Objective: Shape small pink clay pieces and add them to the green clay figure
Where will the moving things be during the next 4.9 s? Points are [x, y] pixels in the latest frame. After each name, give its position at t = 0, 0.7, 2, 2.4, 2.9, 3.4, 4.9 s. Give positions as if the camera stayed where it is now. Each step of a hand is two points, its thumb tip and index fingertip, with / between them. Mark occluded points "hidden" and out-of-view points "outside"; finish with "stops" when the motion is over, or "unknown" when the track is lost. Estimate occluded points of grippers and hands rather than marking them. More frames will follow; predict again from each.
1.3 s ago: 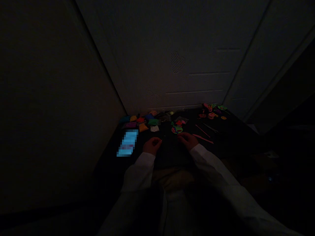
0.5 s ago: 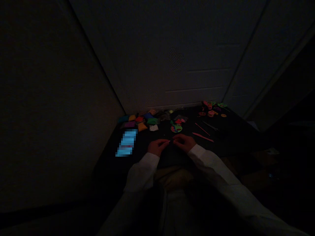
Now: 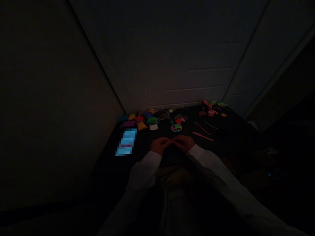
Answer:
small pink clay piece: [171, 140] [179, 137] stops
left hand: [172, 142]/[171, 141] [170, 141]/[168, 140] [170, 141]/[169, 141] [170, 141]/[169, 141] [170, 141]/[169, 141] [170, 141]/[169, 141] [158, 135]/[157, 134]
right hand: [173, 143]/[171, 141] [181, 133]/[180, 133] [182, 134]/[183, 134] [182, 133]/[183, 133] [181, 134]/[182, 132] stops

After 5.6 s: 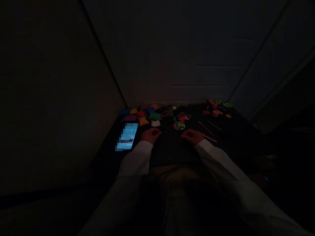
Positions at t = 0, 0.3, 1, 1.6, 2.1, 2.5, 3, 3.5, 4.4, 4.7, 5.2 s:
pink sculpting tool: [208, 138] [208, 138] [208, 138] [208, 138] [208, 138] [208, 138] [208, 138] [208, 138] [208, 138] [208, 138] [202, 132]
left hand: [161, 133]/[160, 132] [161, 133]/[160, 132] [161, 133]/[160, 131] [161, 133]/[160, 132] [161, 133]/[161, 132] [161, 133]/[161, 132] [161, 133]/[161, 132] [161, 133]/[161, 132] [161, 133]/[160, 133] [161, 133]/[160, 129] [180, 139]/[179, 137]
right hand: [182, 137]/[183, 136] [180, 140]/[183, 139] [180, 141]/[180, 139] [185, 148]/[182, 139] [183, 150]/[178, 141] [184, 147]/[181, 136] [183, 148]/[181, 137] [183, 147]/[181, 136] [188, 138]/[186, 135] [206, 128]/[207, 126] [199, 132]/[202, 135]

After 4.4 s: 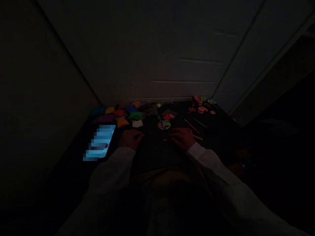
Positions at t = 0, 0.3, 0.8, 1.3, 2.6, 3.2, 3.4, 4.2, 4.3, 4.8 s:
pink sculpting tool: [195, 136] [195, 136] [187, 132] [172, 136] [170, 140] [173, 140] [173, 140] [180, 138] stops
left hand: [143, 136]/[143, 135] [144, 135]/[142, 131] [165, 140]/[164, 139] [164, 139]/[163, 139] [163, 140]/[163, 139] [160, 139]/[160, 138] [159, 138]/[159, 133] [158, 138]/[158, 137] stops
right hand: [173, 139]/[171, 135] [192, 126]/[193, 124] [185, 132]/[188, 134] [175, 137]/[172, 133] [171, 144]/[169, 142] [176, 144]/[173, 140] [176, 144]/[171, 141] [184, 141]/[180, 138] [184, 140]/[181, 136] [176, 135]/[175, 135]

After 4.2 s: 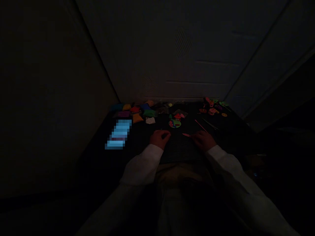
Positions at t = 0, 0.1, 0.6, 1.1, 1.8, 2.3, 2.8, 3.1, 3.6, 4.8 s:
pink sculpting tool: [190, 136] [191, 136] [191, 136] [201, 140] stops
right hand: [194, 140]/[190, 137] [194, 139]/[191, 135] [186, 133]/[185, 134] [188, 132]/[188, 132] [188, 131]/[189, 130] [188, 131]/[188, 129] [178, 137]/[178, 134] [179, 136]/[179, 135] [191, 126]/[188, 126] [189, 127]/[187, 128]

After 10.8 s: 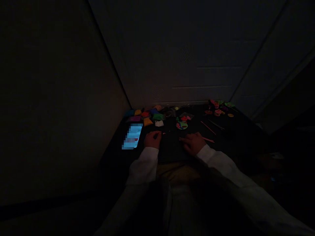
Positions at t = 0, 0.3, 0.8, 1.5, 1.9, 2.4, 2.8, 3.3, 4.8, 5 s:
right hand: [185, 145]/[180, 139] [184, 146]/[180, 140] [184, 147]/[180, 140] [186, 144]/[181, 138] [182, 140]/[180, 139] [185, 138]/[183, 136] [192, 140]/[188, 135] [189, 142]/[186, 137] stops

